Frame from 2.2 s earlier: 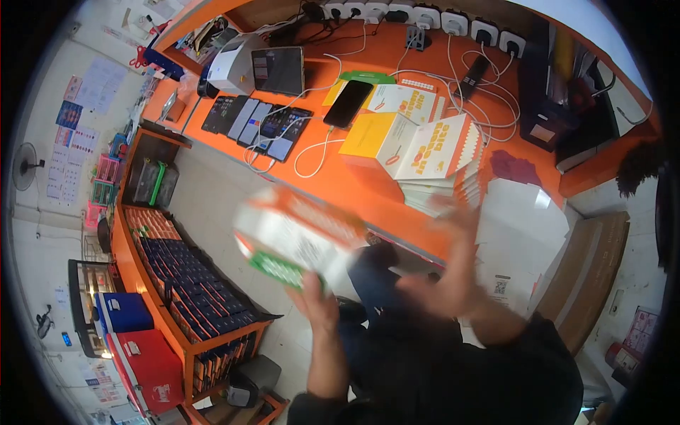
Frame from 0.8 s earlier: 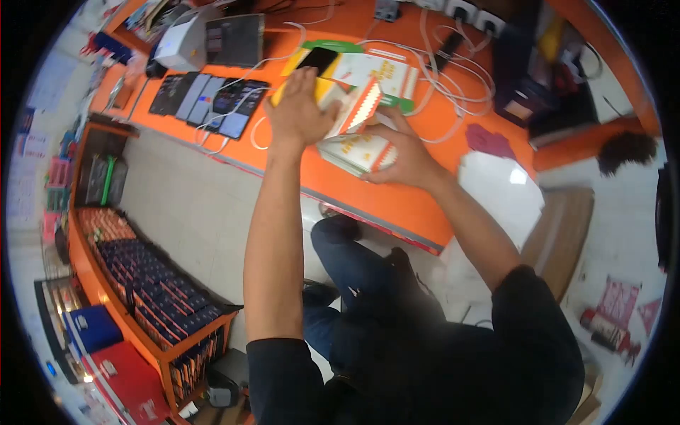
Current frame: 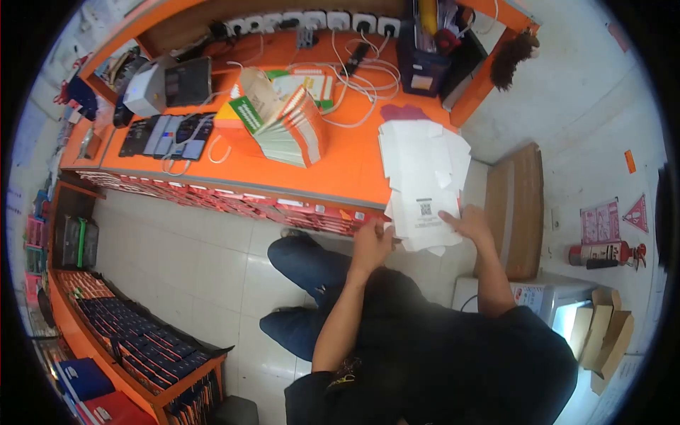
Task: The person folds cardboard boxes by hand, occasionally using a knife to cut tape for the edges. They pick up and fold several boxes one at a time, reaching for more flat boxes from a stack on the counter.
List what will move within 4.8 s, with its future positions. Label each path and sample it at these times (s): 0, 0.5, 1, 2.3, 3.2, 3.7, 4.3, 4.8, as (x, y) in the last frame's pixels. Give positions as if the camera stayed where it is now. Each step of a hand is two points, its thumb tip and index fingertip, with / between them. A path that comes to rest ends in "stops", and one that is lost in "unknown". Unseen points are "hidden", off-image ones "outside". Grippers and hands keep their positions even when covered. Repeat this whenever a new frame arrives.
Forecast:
flat printed box blank: (423, 183) (370, 188) (362, 176) (346, 180) (346, 179) (209, 279) (217, 336) (242, 334)
stack of flat white box blanks: (427, 185) (383, 192) (373, 188) stops
maroon cloth: (404, 113) (404, 113) (404, 113) (412, 115) (423, 106) stops
left hand: (388, 226)/(384, 227) (296, 215)/(296, 212) (377, 218)/(356, 194) (356, 226)/(335, 205) (365, 210)/(346, 192) (235, 307)/(244, 301) (232, 326)/(225, 325) (245, 328)/(240, 325)
right hand: (440, 216)/(459, 220) (409, 208)/(399, 176) (387, 157)/(408, 126) (419, 114)/(426, 102) (401, 147)/(392, 134) (269, 300)/(242, 301) (239, 317)/(222, 315) (240, 308)/(240, 309)

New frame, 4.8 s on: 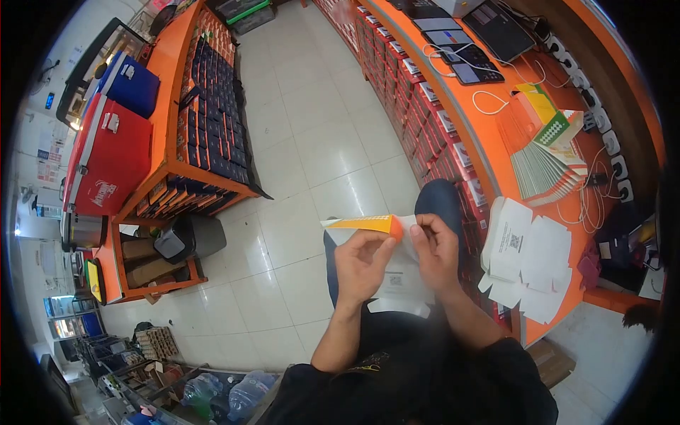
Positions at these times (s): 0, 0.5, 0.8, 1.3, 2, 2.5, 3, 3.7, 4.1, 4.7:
flat printed box blank: (380, 242) (381, 246) (384, 243) (381, 242) (356, 236) (393, 232) (364, 258) (367, 238) stops
left hand: (392, 243)/(391, 235) (391, 245)/(392, 235) (395, 245)/(394, 232) (392, 245)/(392, 235) (372, 232)/(370, 228) (418, 292)/(410, 293) (401, 289)/(403, 288) (403, 286)/(407, 285) (404, 285)/(406, 283) (404, 280)/(405, 277)
right hand: (413, 227)/(409, 226) (406, 234)/(405, 236) (408, 237)/(411, 239) (406, 248)/(406, 243) (402, 261)/(406, 256) (421, 272)/(421, 280) (417, 278)/(416, 278) stops

